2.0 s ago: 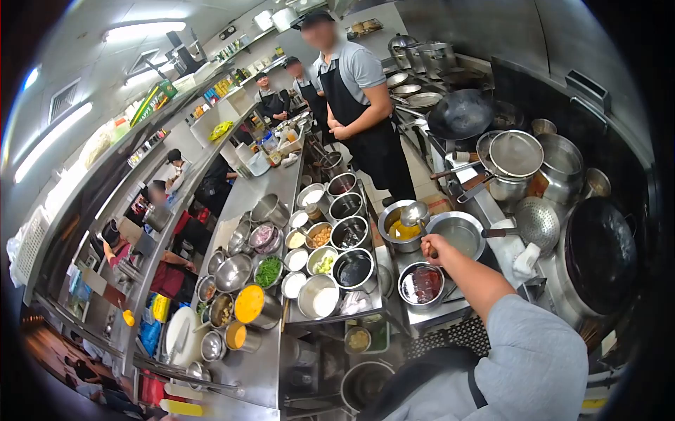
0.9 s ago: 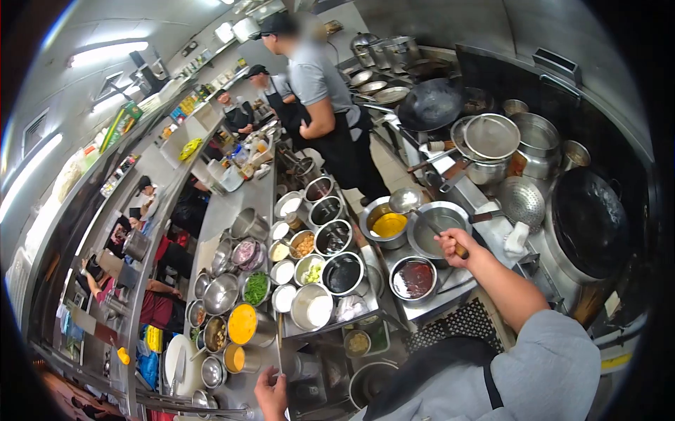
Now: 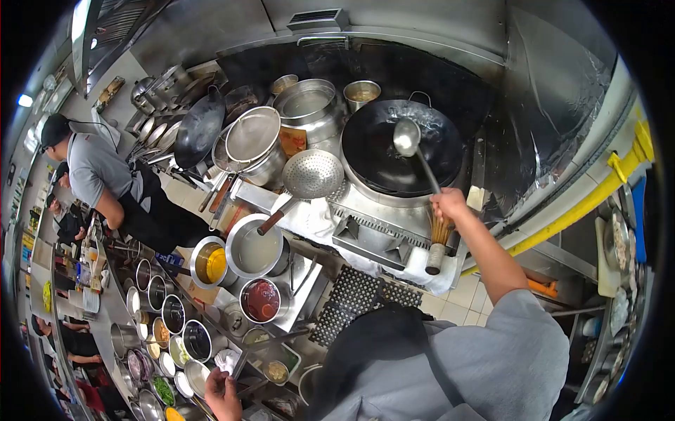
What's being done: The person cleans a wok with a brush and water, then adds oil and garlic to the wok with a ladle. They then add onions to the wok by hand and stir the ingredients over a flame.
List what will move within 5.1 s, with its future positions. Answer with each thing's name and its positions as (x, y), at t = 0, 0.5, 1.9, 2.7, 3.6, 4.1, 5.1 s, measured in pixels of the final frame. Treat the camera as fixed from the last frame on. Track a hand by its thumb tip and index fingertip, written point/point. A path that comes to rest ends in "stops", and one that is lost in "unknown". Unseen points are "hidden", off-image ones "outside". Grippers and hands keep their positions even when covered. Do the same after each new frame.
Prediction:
small steel garlic bowl: (276, 372) (276, 372) (276, 372) (276, 372) (276, 372) (276, 372) (290, 402)
garlic cloves: (276, 372) (276, 372) (276, 372) (276, 372) (276, 372) (276, 372) (302, 394)
left hand: (227, 380)/(218, 371) (249, 373)/(238, 366) outside outside outside outside outside
right hand: (431, 197)/(436, 200) (429, 201)/(432, 204) (347, 357)/(326, 337) (328, 374)/(315, 361) (319, 366)/(311, 359) (299, 367)/(300, 364) (292, 388)/(297, 383)

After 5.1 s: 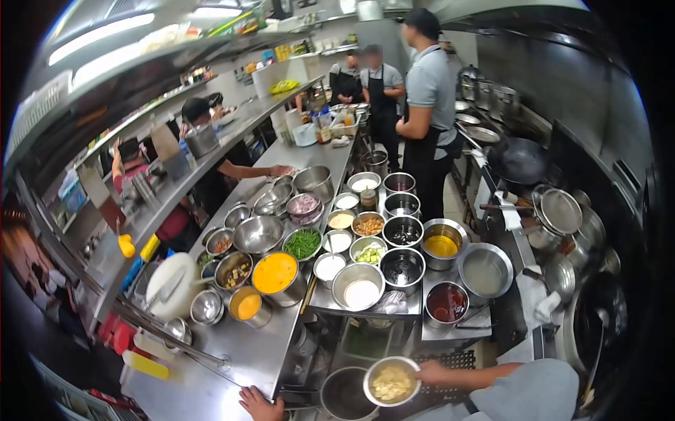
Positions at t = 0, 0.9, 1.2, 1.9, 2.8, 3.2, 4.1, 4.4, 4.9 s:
long-handled steel ladle: (600, 342) (603, 342) (596, 356) (604, 361) (614, 339) (596, 346) (590, 360) (615, 341) (598, 343)
small steel garlic bowl: (391, 381) (559, 300) (607, 290) (623, 291) (512, 314) (286, 347) (268, 348) stops
garlic cloves: (391, 384) (539, 295) (590, 281) (595, 321) stops
left hand: (283, 402)/(252, 389) (550, 310)/(548, 297) (601, 289)/(604, 282) (613, 293)/(619, 277) (491, 324)/(496, 305) (287, 362)/(283, 355) (362, 391)/(362, 392) (385, 370)/(383, 368) (417, 394)/(414, 396)
right hand: (412, 376)/(415, 377) (589, 371)/(601, 364) (585, 403)/(591, 395) unknown

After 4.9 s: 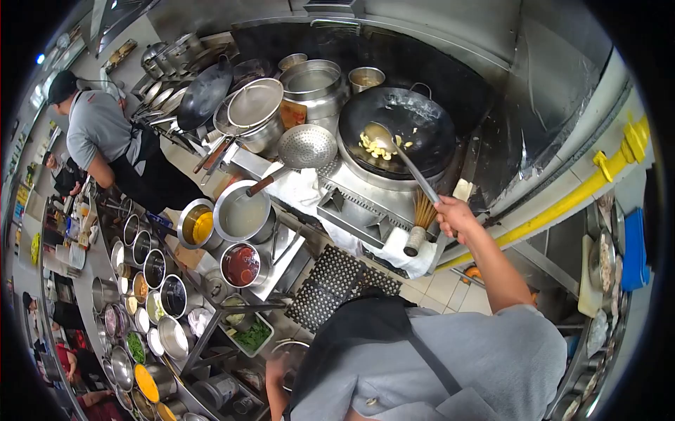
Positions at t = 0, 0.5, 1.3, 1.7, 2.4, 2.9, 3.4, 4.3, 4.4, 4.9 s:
long-handled steel ladle: (402, 157) (411, 152) (404, 160) (413, 120) (434, 127) (415, 146) (408, 150) (420, 122) (424, 122) (413, 155)
left hand: (286, 352)/(288, 353) (282, 349)/(282, 347) (382, 250)/(387, 250) (349, 276)/(355, 279) (315, 291)/(318, 291) (325, 297)/(325, 300) (376, 279)/(366, 261) (348, 293)/(338, 277) (336, 298)/(325, 283) (323, 325)/(314, 321)
right hand: (437, 203)/(433, 205) (444, 209)/(444, 194) (455, 216)/(452, 203) (429, 162)/(428, 156) (447, 167)/(451, 153) (444, 188)/(442, 176) (451, 207)/(448, 194) (443, 165)/(442, 155) (433, 159)/(435, 148) (448, 201)/(447, 189)

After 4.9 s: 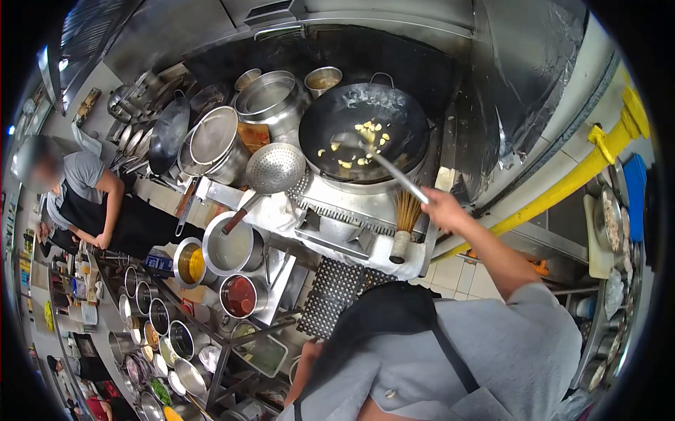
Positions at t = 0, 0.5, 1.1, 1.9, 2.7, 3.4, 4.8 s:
long-handled steel ladle: (377, 160) (383, 166) (383, 145) (377, 146) (374, 137) (375, 142) (369, 135)
left hand: (327, 342)/(318, 338) (320, 341)/(317, 342) (317, 349)/(315, 342) (373, 286)/(373, 280) (371, 291)/(375, 268) (328, 302)/(317, 287) (271, 240)/(275, 219)
right hand: (424, 204)/(421, 189) (440, 220)/(438, 200) (425, 186)/(423, 167) (424, 196)/(425, 180) (409, 180)/(413, 162) (413, 184)/(416, 173) (395, 190)/(406, 178)

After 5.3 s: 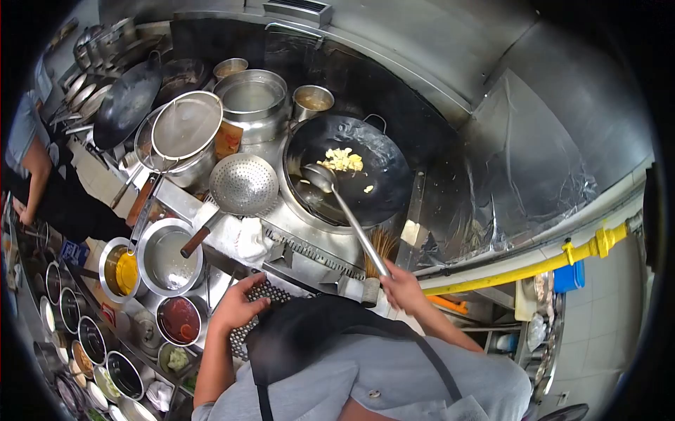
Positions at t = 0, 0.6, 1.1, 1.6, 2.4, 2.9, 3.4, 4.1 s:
long-handled steel ladle: (343, 207) (365, 202) (373, 163) (360, 204) (355, 205) (359, 204) stops
left hand: (267, 301)/(262, 276) (272, 300)/(269, 275) (285, 302)/(285, 271) (275, 318)/(265, 291) (307, 343)/(293, 318) (255, 368)/(243, 340) (216, 402)/(205, 376) (239, 393)/(227, 368)
right hand: (382, 279)/(380, 259) (397, 271)/(401, 252) (381, 209)/(383, 196) (400, 264)/(397, 246) (402, 274)/(401, 257) (398, 269)/(411, 246) (298, 301)/(316, 284) (324, 299)/(340, 283)

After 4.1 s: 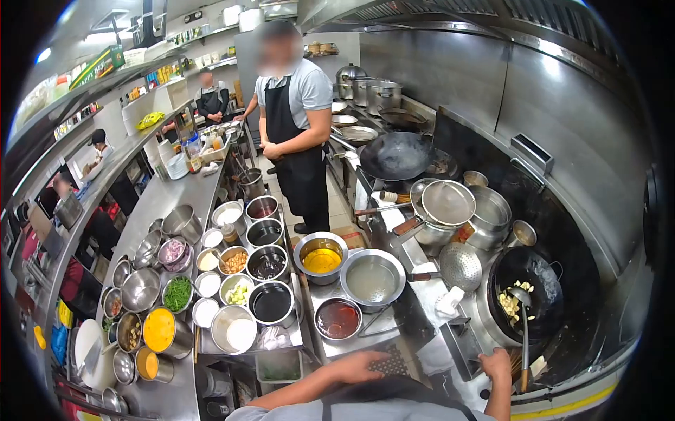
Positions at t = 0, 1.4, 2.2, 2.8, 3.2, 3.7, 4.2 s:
left hand: (381, 375)/(389, 355) (384, 370)/(390, 354) (184, 268)/(181, 263) (175, 248)/(172, 240) (180, 252)/(174, 244) (171, 246)/(166, 243) unknown
right hand: (481, 355)/(494, 353) (451, 342)/(464, 335) (388, 352)/(399, 343) (437, 383)/(444, 383) (438, 385)/(443, 385) (441, 386)/(443, 388) unknown

